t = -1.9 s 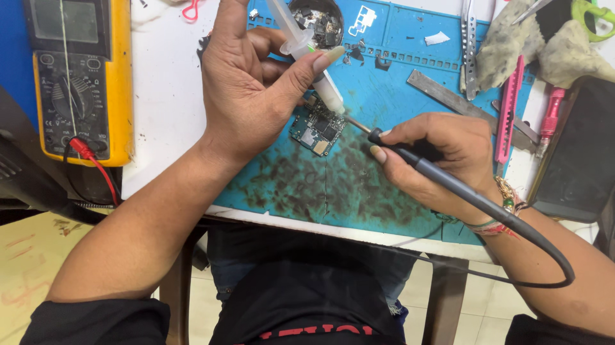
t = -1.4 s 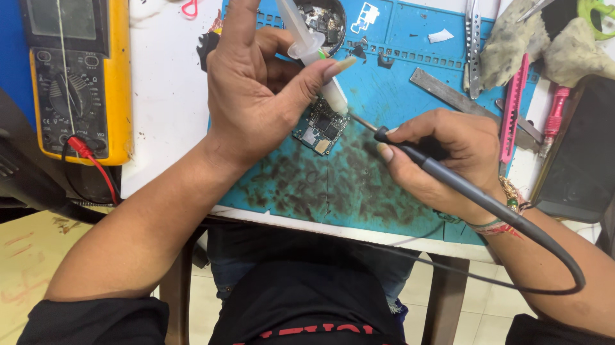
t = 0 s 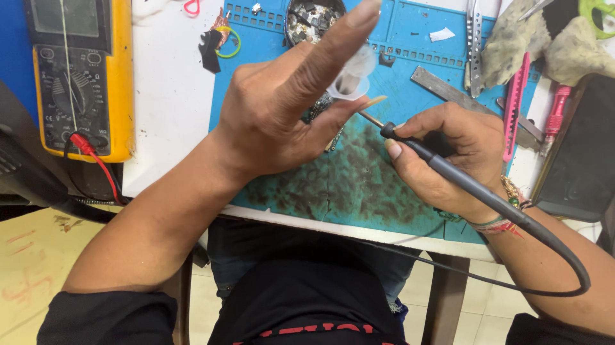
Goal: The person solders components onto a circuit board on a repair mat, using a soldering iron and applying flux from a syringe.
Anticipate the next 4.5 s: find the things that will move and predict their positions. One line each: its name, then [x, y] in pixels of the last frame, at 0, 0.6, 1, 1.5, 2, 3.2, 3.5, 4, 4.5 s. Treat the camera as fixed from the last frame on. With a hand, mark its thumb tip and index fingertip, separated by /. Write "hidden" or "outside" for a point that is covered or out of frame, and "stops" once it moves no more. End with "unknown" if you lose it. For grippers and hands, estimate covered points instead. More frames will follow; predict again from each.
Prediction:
clear plastic flux syringe: [349, 86] [251, 47] stops
grey corded soldering iron: [462, 180] [449, 173] [449, 172] [445, 172] [446, 174] [455, 175] [459, 179] [457, 181] [494, 170]
small green circuit board: [320, 115] [320, 115] [322, 121] [322, 125] [320, 125] [320, 128] [324, 134] [323, 135] [342, 138]
left hand: [349, 102]/[345, 16] [260, 75]/[251, 2] [328, 153]/[322, 89] [331, 159]/[328, 96] [330, 160]/[326, 99] [329, 168]/[325, 101] [328, 175]/[324, 102] [328, 169]/[328, 106] [329, 161]/[336, 105]
right hand: [394, 143]/[407, 135] [385, 146]/[392, 131] [384, 145]/[389, 131] [383, 148]/[390, 133] [387, 147]/[393, 133] [395, 145]/[404, 133] [396, 151]/[404, 141] [395, 153]/[402, 143] [424, 144]/[435, 141]

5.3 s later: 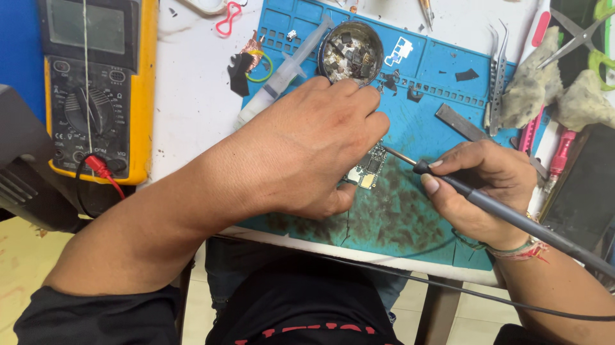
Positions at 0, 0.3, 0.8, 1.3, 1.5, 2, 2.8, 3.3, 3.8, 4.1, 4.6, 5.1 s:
grey corded soldering iron: [496, 208] [496, 210] [494, 209] [492, 208] [492, 207] [492, 207] [491, 207] [491, 206] [491, 210] [496, 206] [510, 207] [497, 218]
left hand: [346, 191]/[354, 139] [345, 192]/[356, 141] [345, 191]/[356, 140] [344, 189]/[353, 140] [342, 188]/[353, 140] [343, 188]/[353, 140] [343, 190]/[353, 138] [344, 190]/[355, 139] [343, 190]/[352, 140] [343, 189]/[351, 140] [356, 196]/[346, 142] [337, 181]/[353, 148]
right hand: [430, 177]/[442, 170] [431, 178]/[440, 172] [430, 176]/[441, 170] [430, 176]/[440, 171] [429, 177]/[440, 170] [430, 177]/[441, 173] [429, 177]/[442, 172] [430, 176]/[442, 169] [428, 179]/[441, 174] [436, 174]/[447, 170] [446, 175]/[457, 171] [435, 189]/[443, 185]

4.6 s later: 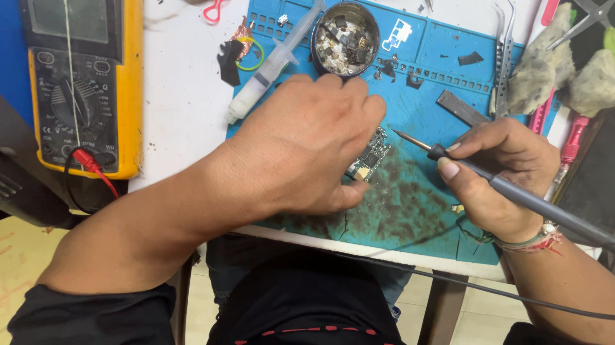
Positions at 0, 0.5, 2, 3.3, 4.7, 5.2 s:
grey corded soldering iron: [517, 195] [503, 205] [499, 206] [506, 201] stops
left hand: [356, 186]/[345, 128] [336, 170]/[352, 134] stops
right hand: [450, 162]/[461, 157] [437, 177]/[447, 173] [431, 179]/[442, 172] [438, 173]/[448, 169] stops

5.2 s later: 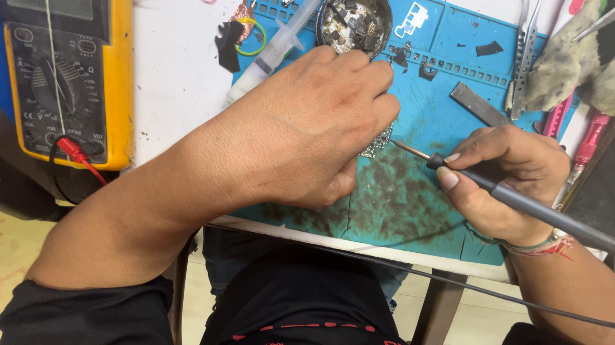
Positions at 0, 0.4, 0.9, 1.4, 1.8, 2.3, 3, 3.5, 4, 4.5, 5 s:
right hand: [447, 170]/[462, 165] [447, 170]/[461, 165] [448, 168]/[464, 161] [448, 166]/[465, 159] [449, 164]/[466, 158] [449, 162]/[465, 156] [450, 162]/[466, 154] stops

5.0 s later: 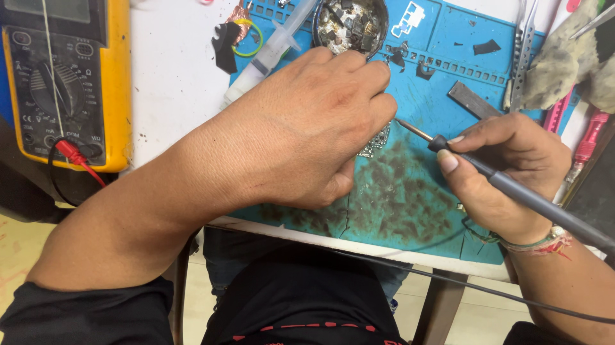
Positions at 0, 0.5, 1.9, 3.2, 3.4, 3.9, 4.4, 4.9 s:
grey corded soldering iron: [515, 190] [519, 188] [494, 201] [486, 195] stops
small green circuit board: [376, 141] [366, 142] [350, 141] [357, 128] stops
left hand: [337, 162]/[356, 126] [358, 164]/[349, 106] [336, 156]/[350, 116] [337, 148]/[341, 104] stops
right hand: [449, 155]/[463, 148] [452, 148]/[467, 142] [425, 175]/[437, 161] [418, 172]/[430, 160] [419, 172]/[432, 158] [419, 171]/[434, 158] [418, 175]/[431, 163] [416, 175]/[429, 163]

